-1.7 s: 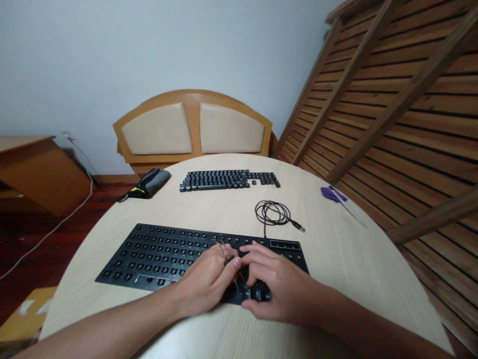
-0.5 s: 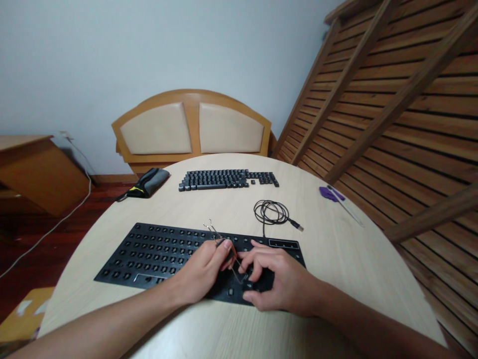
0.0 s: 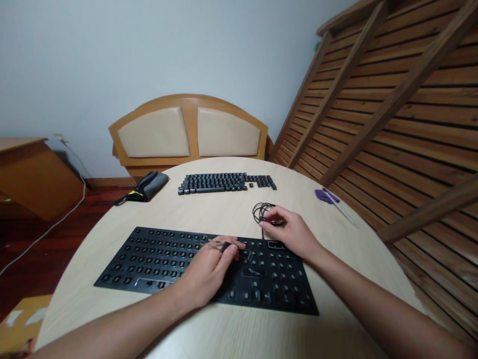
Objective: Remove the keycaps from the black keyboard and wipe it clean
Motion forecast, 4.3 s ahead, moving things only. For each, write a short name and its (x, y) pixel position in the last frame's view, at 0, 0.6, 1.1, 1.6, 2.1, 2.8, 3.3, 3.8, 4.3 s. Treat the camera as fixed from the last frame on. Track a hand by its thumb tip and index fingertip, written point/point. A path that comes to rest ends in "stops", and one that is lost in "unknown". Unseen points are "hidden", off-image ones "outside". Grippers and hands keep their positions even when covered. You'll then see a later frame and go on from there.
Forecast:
wire keycap puller: (229, 247) (229, 247) (229, 248) (229, 248) (229, 247) (230, 258) (232, 264) (233, 270) (237, 274)
black keycap: (264, 219) (253, 188) (250, 186) stops
left hand: (235, 243)/(244, 256) (235, 243)/(245, 253) (235, 245)/(244, 257) (235, 245)/(244, 256) (236, 244)/(245, 255) (238, 254)/(247, 258) (239, 260)/(242, 273) (243, 266)/(245, 281) (245, 272)/(248, 289)
right hand: (261, 223)/(263, 220) (255, 189)/(256, 186) (252, 189)/(252, 186) (252, 189)/(251, 186) (253, 191)/(252, 185) (263, 321)/(258, 284) (259, 311)/(259, 294) (258, 306)/(258, 294) (257, 305)/(259, 294)

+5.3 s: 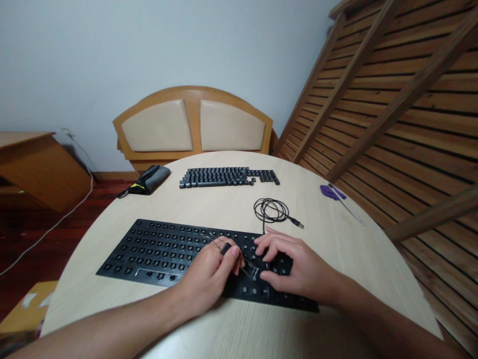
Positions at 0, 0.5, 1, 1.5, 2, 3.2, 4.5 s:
wire keycap puller: (228, 250) (235, 255) (236, 255) (236, 256) (236, 256) (236, 255) (240, 270)
black keycap: (255, 273) (265, 194) (260, 183) (256, 183) stops
left hand: (239, 245)/(239, 271) (242, 254)/(248, 262) (242, 254)/(249, 260) (242, 255)/(249, 258) (242, 256)/(249, 262) (243, 255)/(248, 262) (248, 268)/(259, 282)
right hand: (263, 276)/(269, 267) (265, 199)/(265, 194) (262, 185)/(261, 182) (261, 184)/(257, 181) (259, 185)/(256, 181) (265, 193)/(262, 181) (263, 312)/(264, 289)

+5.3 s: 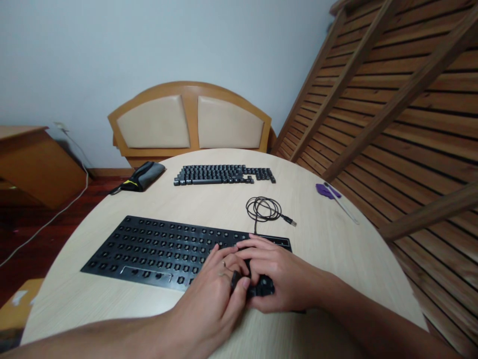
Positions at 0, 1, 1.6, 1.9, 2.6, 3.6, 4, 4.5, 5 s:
wire keycap puller: (236, 278) (221, 254) (227, 253) (227, 253) (228, 254) (228, 254) (228, 252) (241, 256) (240, 264)
black keycap: (253, 290) (252, 271) (268, 186) (260, 179) (257, 180) stops
left hand: (243, 277)/(253, 281) (231, 248)/(242, 266) (233, 253)/(242, 254) (233, 252)/(242, 253) (234, 252)/(242, 254) (234, 253)/(243, 252) (235, 251)/(244, 247) (250, 257)/(254, 268) (249, 263)/(255, 275)
right hand: (252, 301)/(250, 289) (259, 278)/(263, 265) (267, 191)/(268, 186) (260, 183)/(261, 179) (258, 182)/(256, 179) (266, 182)/(263, 180) (263, 259)/(259, 240) (268, 316)/(250, 255) (267, 322)/(264, 287)

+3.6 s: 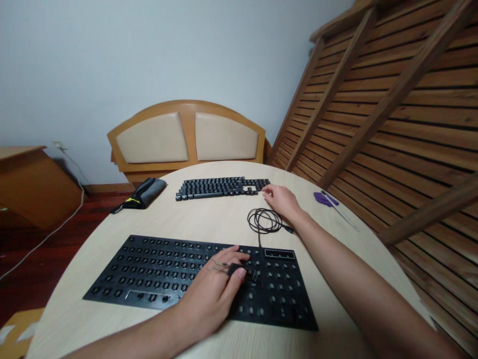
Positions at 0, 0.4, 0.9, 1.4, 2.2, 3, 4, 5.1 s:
wire keycap puller: (235, 270) (235, 268) (249, 272) (248, 280) (248, 285) (249, 294) (241, 276) (252, 287)
wide black keycap: (284, 313) (284, 313) (284, 313) (284, 313) (284, 313) (284, 313) (275, 301) (266, 191)
left hand: (241, 269)/(250, 268) (242, 267)/(251, 262) (258, 272)/(262, 284) (257, 279)/(264, 292) (261, 287)/(265, 309) (259, 295)/(264, 308) (253, 269)/(253, 307) (258, 287)/(267, 287)
right hand: (266, 194)/(262, 191) (270, 274)/(264, 253) (280, 336)/(257, 270) (280, 342)/(274, 303) (278, 339)/(275, 310) (277, 338)/(277, 312) (281, 307)/(285, 290) (265, 194)/(262, 192)

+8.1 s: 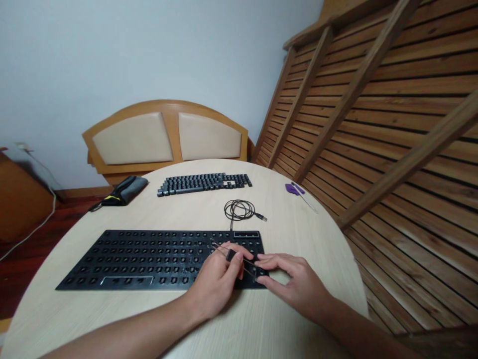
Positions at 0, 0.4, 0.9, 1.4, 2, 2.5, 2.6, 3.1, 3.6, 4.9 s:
wire keycap puller: (232, 256) (240, 264) (242, 267) (242, 266) (243, 266) (243, 267) (242, 267) (214, 231) (230, 206) (282, 194)
black keycap: (261, 271) (262, 213) (249, 181) (245, 184) stops
left hand: (242, 250)/(251, 263) (249, 264)/(249, 273) (248, 268)/(249, 275) (248, 266)/(250, 271) (248, 267)/(251, 271) (249, 268)/(250, 274) (248, 267)/(250, 273) (223, 228)/(229, 243) (220, 265)/(225, 236) (228, 291)/(231, 231)
right hand: (259, 277)/(259, 270) (263, 216)/(261, 212) (251, 184)/(250, 182) (248, 187)/(246, 184) (248, 186)/(246, 183) (249, 186)/(246, 181) (249, 187)/(246, 180) (233, 205)/(224, 212) (239, 212)/(236, 214) (301, 196)/(303, 194)

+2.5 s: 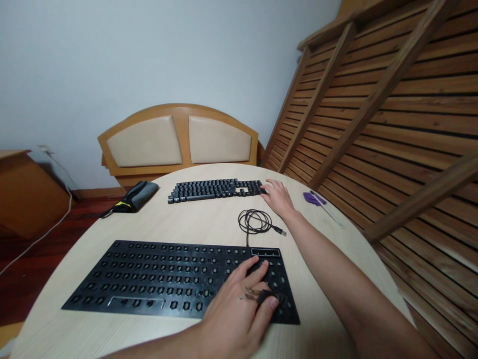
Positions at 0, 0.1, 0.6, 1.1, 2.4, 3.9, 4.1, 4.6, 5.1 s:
black keyboard: (189, 278) (189, 278) (189, 278) (189, 278) (189, 278) (205, 277) (216, 268) stops
wire keycap puller: (265, 296) (265, 296) (232, 252) (247, 220) (302, 206) stops
purple cleaning brush: (314, 198) (314, 198) (314, 198) (314, 198) (314, 198) (310, 194) (310, 193) (288, 212) (264, 235)
left hand: (273, 300)/(273, 304) (272, 299)/(273, 303) (243, 250)/(249, 266) (239, 294)/(242, 255) (249, 327)/(249, 249) (262, 315)/(254, 243) (272, 300)/(260, 236) (266, 297)/(253, 246) (269, 300)/(252, 243)
right hand: (263, 194)/(260, 188) (264, 195)/(261, 188) (252, 221)/(241, 227) (258, 227)/(253, 229) (322, 207)/(324, 205) (308, 197)/(306, 198) (310, 197)/(309, 195) (287, 215)/(282, 211) (273, 237)/(261, 233)

